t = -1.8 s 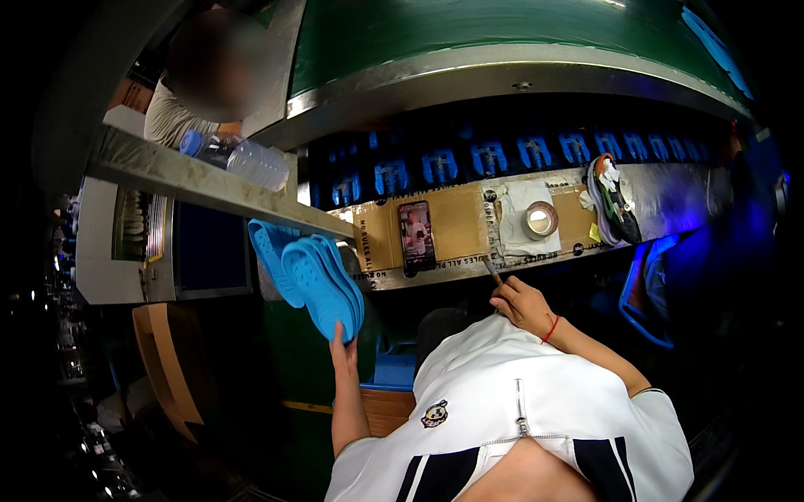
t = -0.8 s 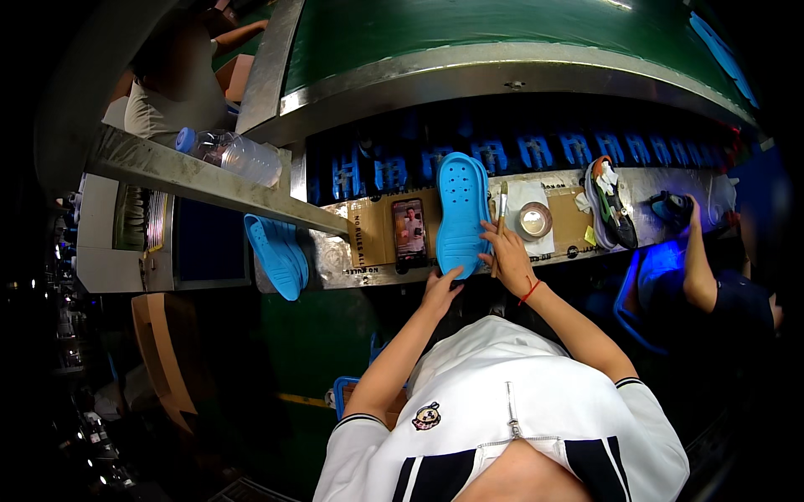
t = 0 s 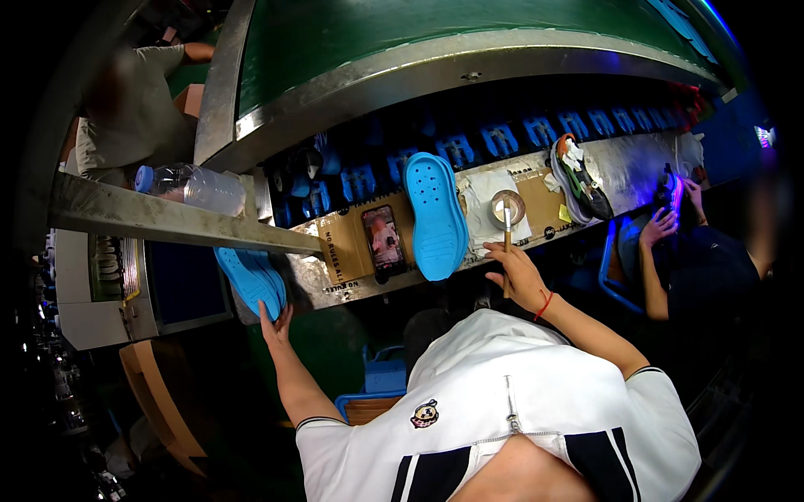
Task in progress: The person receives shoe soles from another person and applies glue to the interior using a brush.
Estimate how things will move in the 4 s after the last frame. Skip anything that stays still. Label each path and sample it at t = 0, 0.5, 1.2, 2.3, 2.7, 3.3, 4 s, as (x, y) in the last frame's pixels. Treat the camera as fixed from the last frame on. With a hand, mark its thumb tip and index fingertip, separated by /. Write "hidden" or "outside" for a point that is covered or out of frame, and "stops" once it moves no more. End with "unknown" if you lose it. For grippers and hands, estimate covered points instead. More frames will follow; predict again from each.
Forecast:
wooden-handled glue brush: (507, 241) (488, 257) (507, 243) (524, 204) (523, 203) (524, 200) (533, 198)
blue shoe sole: (433, 216) (433, 216) (433, 216) (411, 204) (415, 186) (420, 180) (423, 152)
blue shoe sole: (249, 281) (286, 307) (322, 247) (350, 221) stops
blue shoe sole: hidden (297, 299) (332, 243) hidden hidden hidden hidden
left hand: (261, 301)/(271, 303) (308, 339)/(311, 331) (326, 286)/(327, 282) (427, 265)/(409, 228) (446, 248)/(430, 216) (451, 242)/(435, 210) (453, 219)/(438, 195)
right hand: (490, 277)/(491, 256) (479, 286)/(478, 273) (513, 267)/(503, 239) (517, 198)/(512, 199) (519, 197)/(514, 200) (524, 190)/(515, 197) (540, 196)/(531, 195)

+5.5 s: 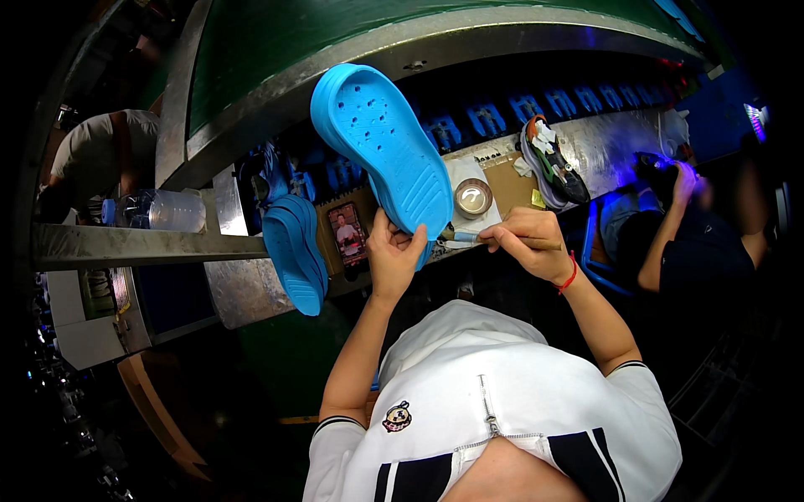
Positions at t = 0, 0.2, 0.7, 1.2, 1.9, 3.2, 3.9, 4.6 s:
wooden-handled glue brush: (498, 240) (494, 240) (500, 231) (539, 219) (491, 256) (477, 262) stops
blue shoe sole: (386, 151) (384, 147) (392, 143) outside hidden hidden hidden hidden
blue shoe sole: (291, 256) (291, 256) (291, 256) (291, 256) (288, 258) (332, 182) (344, 174) (353, 163)
left hand: (425, 226)/(407, 205) (424, 224)/(407, 204) (427, 223)/(410, 201) outside (314, 305)/(275, 294) (387, 259)/(359, 234) (393, 257)/(365, 230) (399, 249)/(371, 222)
right hand: (502, 228)/(491, 234) (501, 230)/(490, 234) (511, 221)/(500, 225) (553, 209)/(529, 211) (485, 248)/(472, 254) (473, 251)/(463, 258) (482, 249)/(472, 256) (480, 245)/(469, 253)

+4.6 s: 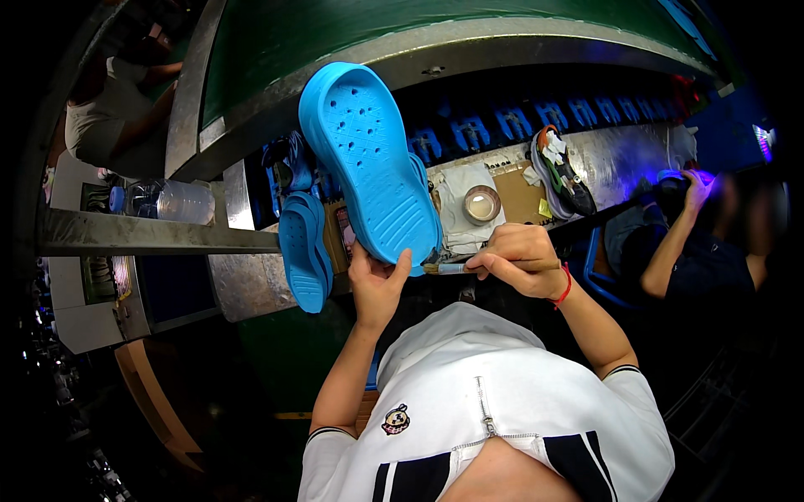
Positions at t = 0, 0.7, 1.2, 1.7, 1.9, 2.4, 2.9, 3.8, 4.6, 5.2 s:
wooden-handled glue brush: (487, 266) (550, 219) (501, 218) (503, 213) (506, 216) (501, 255) (506, 248) (516, 247) (519, 239) (501, 218)
blue shoe sole: (371, 164) outside hidden hidden hidden hidden hidden hidden hidden hidden
blue shoe sole: (410, 217) (410, 217) (409, 215) (368, 214) (372, 193) (379, 163) (387, 158) (402, 157) hidden hidden
left hand: (409, 250)/(383, 223) outside (399, 258)/(382, 249) (398, 274)/(386, 245) (409, 257)/(391, 228) (425, 239)/(403, 212) (428, 240)/(410, 216) (437, 242)/(417, 214) (375, 80)/(327, 38) (324, 296)/(280, 286)
right hand: (489, 251)/(478, 258) (571, 207)/(542, 208) (497, 217)/(494, 215) (502, 210)/(499, 210) (508, 209)/(502, 212) (505, 246)/(491, 248) (511, 237)/(499, 244) (522, 239)/(512, 244) (526, 228)/(510, 233) (498, 213)/(496, 213)

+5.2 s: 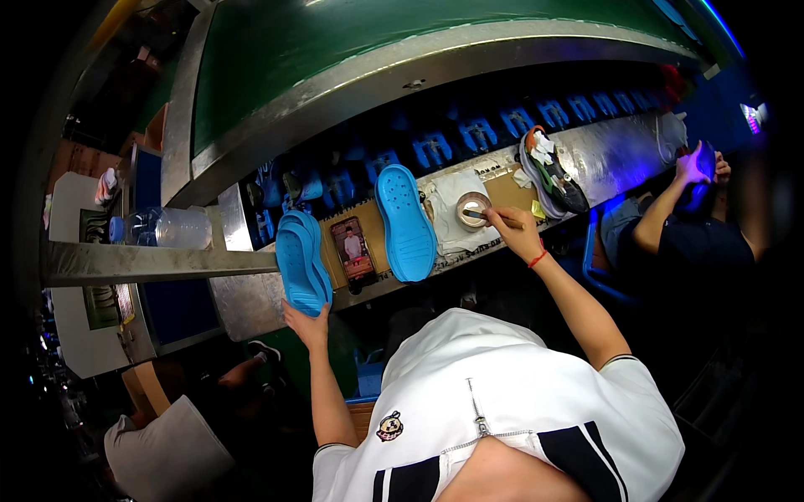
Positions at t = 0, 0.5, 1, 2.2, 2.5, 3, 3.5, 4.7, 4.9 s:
wooden-handled glue brush: (494, 218) (492, 216) (504, 216) (504, 250) (509, 248) (514, 249) (518, 251) (528, 244) (523, 246)
blue shoe sole: (300, 265) (303, 274) (334, 229) (386, 164) (392, 164) (398, 163) (404, 164) stops
left hand: (327, 307)/(283, 299) (317, 313)/(304, 303) (376, 282)/(355, 251) (432, 243)/(409, 224) (433, 243)/(410, 219) (437, 244)/(411, 216) stops
right hand: (490, 214)/(488, 214) (486, 211)/(486, 212) (505, 210)/(497, 212) (506, 238)/(495, 243) (512, 236)/(501, 242) (517, 236)/(508, 244) stops

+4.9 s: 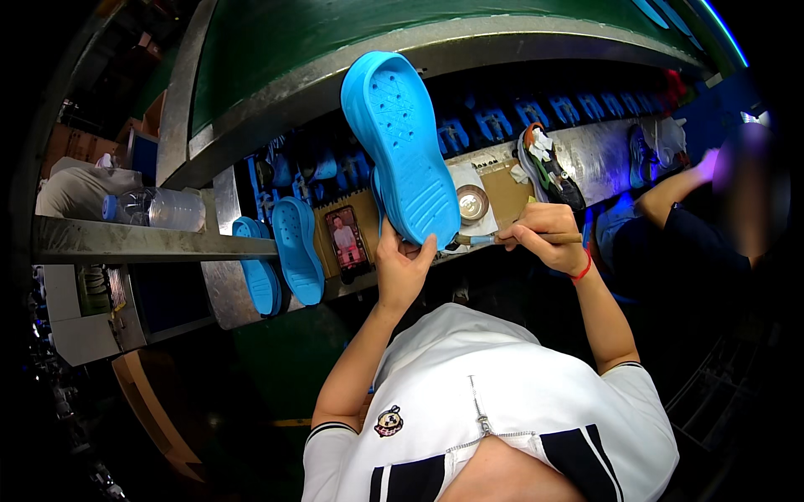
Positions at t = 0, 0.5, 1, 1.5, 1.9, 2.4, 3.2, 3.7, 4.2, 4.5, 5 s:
wooden-handled glue brush: (518, 238) (516, 245) (553, 223) (550, 232) (499, 216) (494, 213) (499, 247) (500, 242) (503, 241) (508, 241) (513, 242)
blue shoe sole: (402, 152) (405, 150) (410, 129) hidden hidden hidden hidden hidden hidden hidden hidden
blue shoe sole: (404, 212) (404, 212) (404, 212) (404, 212) (404, 217) (405, 212) (380, 161) (386, 156) (392, 156) stops
left hand: (433, 236)/(408, 204) (435, 234)/(411, 204) (439, 219)/(400, 184) outside (400, 267)/(383, 259) (386, 251)/(377, 241) (421, 240)/(398, 209) (424, 240)/(402, 209) (429, 240)/(405, 207) stops
right hand: (516, 229)/(507, 236) (515, 234)/(505, 241) (571, 211)/(549, 216) (561, 222)/(542, 228) (494, 211)/(491, 213) (493, 208)/(490, 208) (502, 236)/(490, 242) (503, 233)/(492, 241) (505, 232)/(496, 239) (509, 230)/(501, 237) (513, 234)/(503, 239)

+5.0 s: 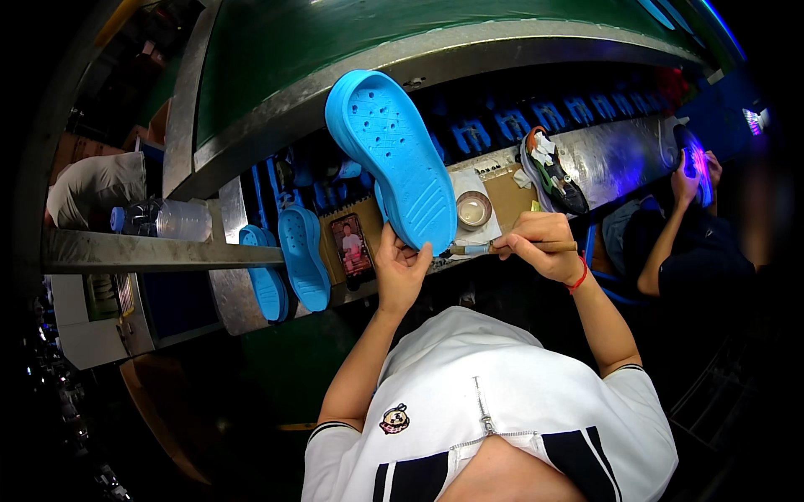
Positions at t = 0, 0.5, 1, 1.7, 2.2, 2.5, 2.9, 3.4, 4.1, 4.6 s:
wooden-handled glue brush: (511, 248) (543, 234) (602, 229) (500, 221) (498, 215) (504, 210) (520, 225) (503, 253) (509, 249) (515, 253)
blue shoe sole: (394, 162) (417, 154) outside hidden hidden hidden hidden hidden hidden hidden
blue shoe sole: (303, 257) (303, 257) (303, 257) (306, 259) (307, 257) (320, 249) (372, 187) (387, 167) (393, 168) (400, 167)
left hand: (429, 244)/(409, 214) (444, 242)/(415, 208) outside (346, 297)/(294, 295) (314, 290)/(304, 287) (353, 293)/(343, 268) (416, 255)/(396, 228) (431, 245)/(409, 221) (435, 247)/(414, 222) (436, 248)/(417, 222)
right hand: (510, 240)/(501, 245) (558, 222)/(538, 225) (622, 223)/(599, 221) (504, 217)/(499, 219) (491, 211)/(491, 211) (506, 207)/(501, 209) (528, 212)/(514, 218) (504, 243)/(494, 250) (512, 237)/(503, 245) (514, 240)/(505, 248)

